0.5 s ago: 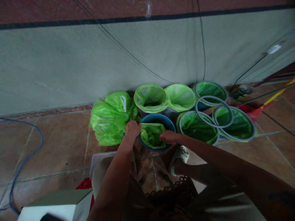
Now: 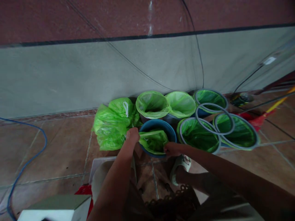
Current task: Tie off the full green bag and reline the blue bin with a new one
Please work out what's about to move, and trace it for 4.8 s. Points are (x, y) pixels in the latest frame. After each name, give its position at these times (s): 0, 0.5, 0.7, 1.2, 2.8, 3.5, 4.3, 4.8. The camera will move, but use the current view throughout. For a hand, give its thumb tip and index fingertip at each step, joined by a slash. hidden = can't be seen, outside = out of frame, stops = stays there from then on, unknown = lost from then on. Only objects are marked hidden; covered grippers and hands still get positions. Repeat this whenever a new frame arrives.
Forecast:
full green drawstring bag: (153, 142) (153, 141) (155, 138) (156, 139) (165, 137) (161, 140) (160, 140) (157, 139)
left hand: (136, 135)/(137, 134) (138, 133)/(139, 134) (142, 127)/(143, 131) (151, 124)/(152, 128) unknown

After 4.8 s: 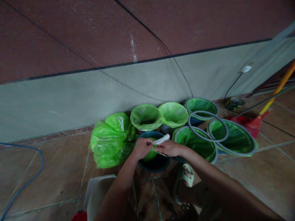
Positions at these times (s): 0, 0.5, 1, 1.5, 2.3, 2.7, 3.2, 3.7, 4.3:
left hand: (153, 144)/(155, 146) (151, 142)/(155, 143) (150, 141)/(151, 143) (150, 138)/(150, 140) (154, 142)/(155, 146) (152, 141)/(153, 142) (149, 145)/(153, 144) (152, 143)/(152, 142) (152, 144)/(152, 146)
right hand: (156, 147)/(158, 152) (153, 145)/(151, 143) (159, 139)/(158, 140) (155, 139)/(155, 142) (150, 137)/(150, 134) (153, 143)/(155, 145) (154, 147)/(156, 148) (152, 142)/(151, 145) (161, 141)/(158, 141)

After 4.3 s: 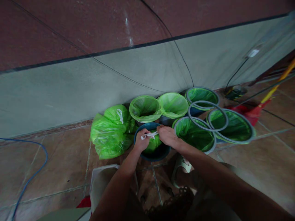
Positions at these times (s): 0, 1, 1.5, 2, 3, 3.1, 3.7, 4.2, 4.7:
full green drawstring bag: (153, 143) (155, 130) (103, 108) (114, 118) (110, 125) stops
left hand: (152, 136)/(151, 137) (150, 132)/(140, 120) (103, 125)/(94, 120) (104, 120)/(94, 118) (99, 127)/(95, 127) (96, 133)/(96, 133) outside outside outside
right hand: (160, 132)/(158, 133) (149, 119)/(148, 118) (88, 86)/(90, 85) (118, 114)/(121, 109) (117, 123)/(115, 117) (116, 124)/(115, 120) (120, 162)/(121, 157) (123, 176)/(124, 168) outside

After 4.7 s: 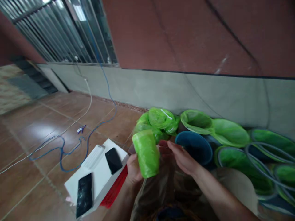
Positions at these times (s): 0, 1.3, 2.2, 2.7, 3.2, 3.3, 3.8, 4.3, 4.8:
roll of green bags: (146, 153) (174, 151) (200, 166) (211, 175) (210, 180) (209, 181) (209, 181) (214, 187) (211, 187)
new empty green bag: hidden (225, 174) (265, 207) outside (241, 207) (240, 206) (227, 193) (234, 201) (230, 201)
left hand: (137, 153)/(147, 152) (169, 145)/(173, 144) (202, 164)/(202, 154) (215, 172)/(214, 163) (211, 164)/(213, 168) (211, 164)/(213, 168) (211, 162)/(212, 164) (218, 179)/(227, 170) (216, 176)/(225, 170)
right hand: (170, 142)/(163, 143) (273, 184)/(274, 185) (204, 158)/(201, 153) (221, 169)/(214, 165) (221, 171)/(216, 169) (219, 169)/(214, 170) (221, 166)/(215, 163) (225, 178)/(220, 171) (221, 185)/(227, 190)

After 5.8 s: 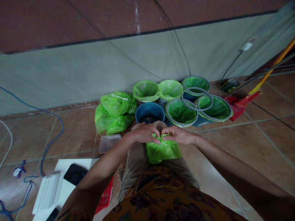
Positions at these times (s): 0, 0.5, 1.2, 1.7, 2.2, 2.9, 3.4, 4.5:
roll of green bags: (153, 152) (154, 153) (154, 156) (155, 159) (157, 159) (156, 160) stops
new empty green bag: (169, 150) (174, 149) (179, 154) (176, 155) (176, 151) (189, 163) (187, 162) (180, 151)
left hand: (160, 143)/(159, 140) (156, 141)/(156, 143) (161, 151)/(163, 144) (160, 151)/(159, 154) (163, 159)/(163, 150) (163, 157)/(161, 158) (163, 158)/(161, 157) (163, 159)/(159, 159)
right hand: (162, 140)/(162, 141) (164, 140)/(166, 143) (166, 149)/(163, 145) (167, 152)/(171, 151) (167, 148)/(168, 148) (167, 160)/(174, 158) (170, 160)/(178, 158) (177, 160)/(179, 158)

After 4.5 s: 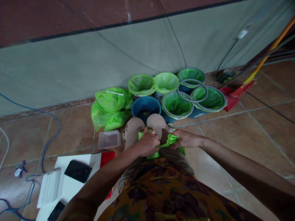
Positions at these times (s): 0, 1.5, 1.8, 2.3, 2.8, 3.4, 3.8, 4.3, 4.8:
roll of green bags: (150, 149) (151, 151) (151, 149) (153, 146) (146, 149) (59, 192) (61, 197) (54, 202) (8, 216)
new empty green bag: (174, 141) (172, 141) (167, 138) (178, 139) (172, 140) (147, 146) (140, 139) (135, 133) (121, 100)
left hand: (158, 150)/(155, 149) (159, 143)/(158, 147) (158, 143)/(158, 146) (157, 142)/(153, 126) (151, 154)/(144, 141) (72, 189)/(73, 182) (65, 195)/(65, 194) (56, 196)/(41, 204) (132, 104)/(134, 103)
right hand: (172, 149)/(173, 147) (161, 144)/(164, 146) (158, 144)/(161, 145) (168, 126)/(168, 130) (151, 146)/(150, 143) (126, 127)/(126, 124) (117, 119)/(118, 117) (99, 107)/(101, 108) (77, 64)/(80, 62)

